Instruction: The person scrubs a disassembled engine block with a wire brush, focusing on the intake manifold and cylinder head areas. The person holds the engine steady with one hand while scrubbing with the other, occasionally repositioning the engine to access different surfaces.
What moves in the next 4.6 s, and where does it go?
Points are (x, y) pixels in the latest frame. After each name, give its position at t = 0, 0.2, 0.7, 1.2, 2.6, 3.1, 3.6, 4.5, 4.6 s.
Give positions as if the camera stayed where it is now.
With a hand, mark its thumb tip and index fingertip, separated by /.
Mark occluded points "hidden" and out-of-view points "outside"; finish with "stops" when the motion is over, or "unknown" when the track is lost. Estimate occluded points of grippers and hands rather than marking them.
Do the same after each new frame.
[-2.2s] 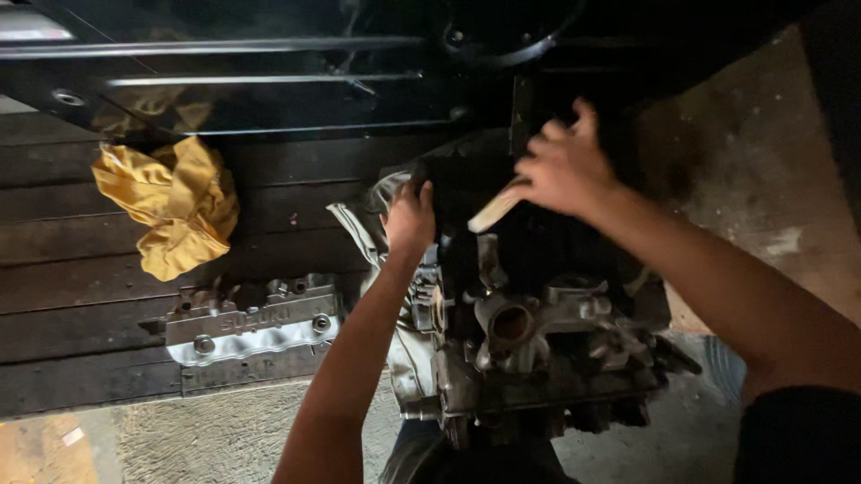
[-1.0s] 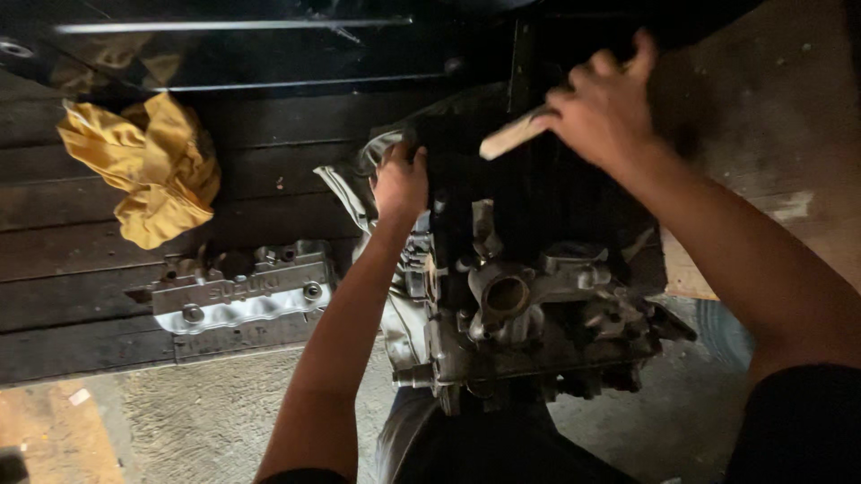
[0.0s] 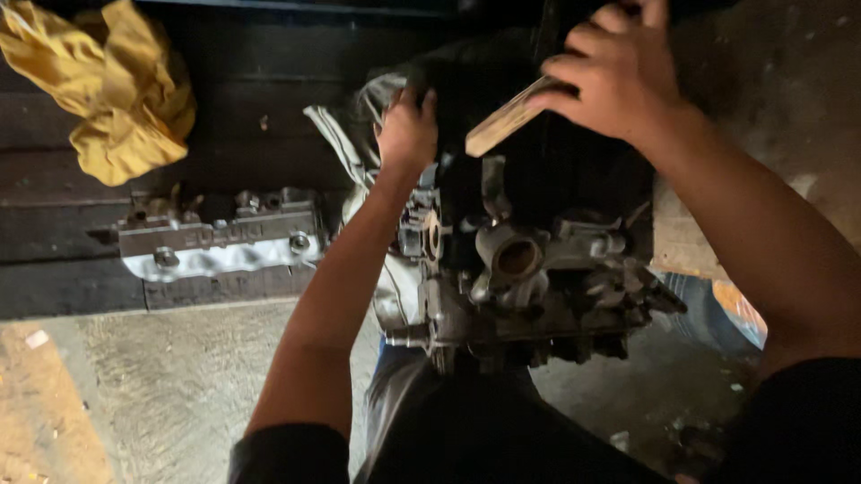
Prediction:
wooden-handled wire brush: (518, 110) (489, 155) (488, 100) (566, 127) (544, 388) (273, 317) (259, 191) (232, 189) (246, 183)
silver Suzuki valve cover: (219, 238) (219, 238) (219, 238) (219, 238) (219, 238) (219, 238) (219, 238) (215, 211) (204, 208)
left hand: (431, 93)/(418, 85) (425, 89)/(417, 83) (381, 84)/(407, 85) (366, 119)/(387, 115) (334, 396)/(314, 373) (184, 349)/(171, 334) (104, 244)/(85, 239) (94, 202)/(110, 213) (65, 213)/(82, 217)
right hand: (538, 111)/(552, 76) (507, 144)/(513, 115) (510, 87)/(540, 78) (590, 133)/(625, 121) (541, 429)/(536, 402) (276, 339)/(282, 331) (234, 200)/(257, 194) (188, 184)/(217, 175) (206, 189)/(229, 178)

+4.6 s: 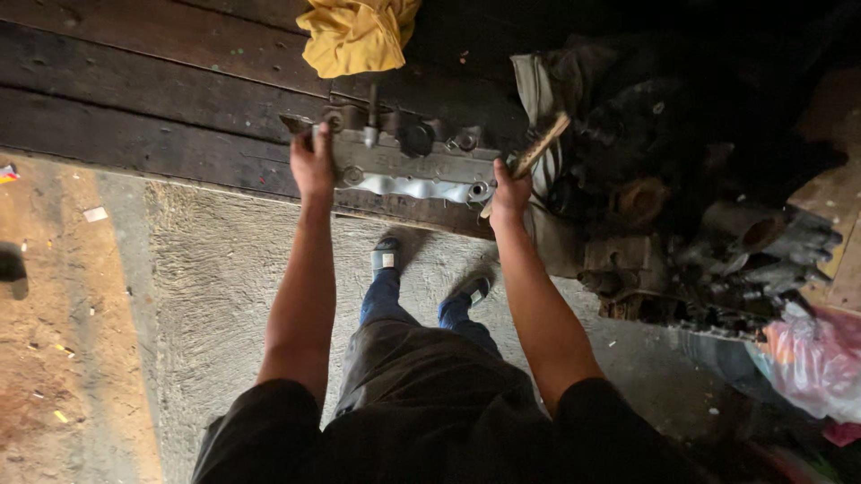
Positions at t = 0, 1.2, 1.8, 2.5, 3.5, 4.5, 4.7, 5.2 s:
wooden-handled wire brush: (533, 153) outside (781, 436) (775, 416) outside outside (860, 451) outside
silver Suzuki valve cover: (409, 159) (679, 332) (643, 349) (641, 340) (641, 350) (638, 347) (635, 342) (634, 341)
left hand: (323, 125)/(314, 132) (639, 414)/(612, 379) (655, 464)/(620, 385) (660, 459)/(629, 385) (690, 433)/(632, 370) (679, 431)/(626, 371) (675, 428)/(622, 367) (670, 430)/(617, 363)
right hand: (495, 148)/(509, 144) (839, 410)/(850, 401) (737, 416)/(751, 411) (734, 401)/(750, 396) outside outside outside outside

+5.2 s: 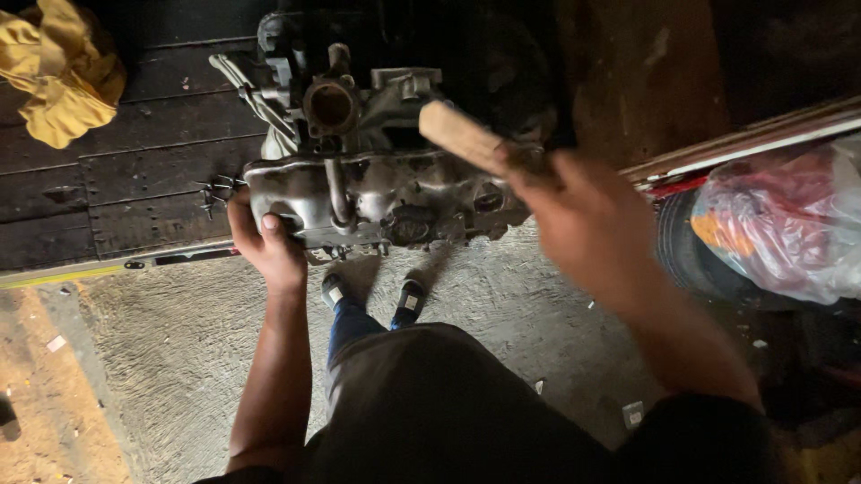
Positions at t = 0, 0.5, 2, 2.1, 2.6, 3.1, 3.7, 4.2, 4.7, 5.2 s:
wooden-handled wire brush: (495, 153) (496, 146) (599, 199) (553, 201) (543, 157) (541, 143) (483, 171) (484, 153) (557, 134) (579, 143)
silver Suzuki valve cover: (394, 198) (394, 196) (405, 178) (404, 174) (403, 183) (386, 210) (366, 204) (369, 196) (400, 193) (398, 193)
left hand: (269, 222)/(265, 199) (268, 223)/(266, 199) (278, 193)/(276, 173) (279, 195)/(275, 170) (283, 201)/(280, 188) (269, 242)/(261, 206) (254, 228)/(244, 189) (250, 201)/(226, 148) (271, 181)/(265, 145) (270, 175)/(258, 154)
right hand: (542, 190)/(527, 173) (544, 187)/(534, 171) (590, 234)/(594, 222) (564, 243)/(569, 230) (561, 202)/(569, 176) (549, 193)/(554, 162) (505, 221)/(505, 197) (513, 192)/(503, 166) (588, 173)/(576, 152) (604, 176)/(587, 153)

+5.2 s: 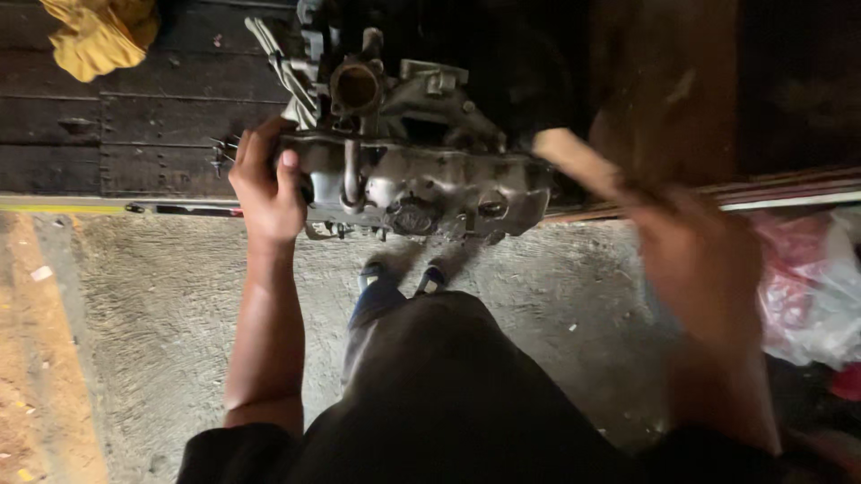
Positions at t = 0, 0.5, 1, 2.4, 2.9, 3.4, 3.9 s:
wooden-handled wire brush: (603, 177) (578, 191) (538, 207) (542, 191) (547, 161) (534, 169) (534, 159)
silver Suzuki valve cover: (414, 188) (390, 172) (377, 174) (391, 180) (384, 174) (379, 167) (379, 166)
left hand: (294, 146)/(287, 122) (265, 134)/(272, 107) (250, 140)/(266, 110) (249, 148)/(267, 121) (258, 139)/(264, 111) (254, 120)/(265, 96) (253, 117)/(262, 92)
right hand: (620, 215)/(609, 189) (584, 225)/(588, 223) (554, 242)/(556, 225) (556, 231)/(563, 212) (575, 212)/(555, 172) (558, 217)/(543, 185) (547, 210)/(537, 176)

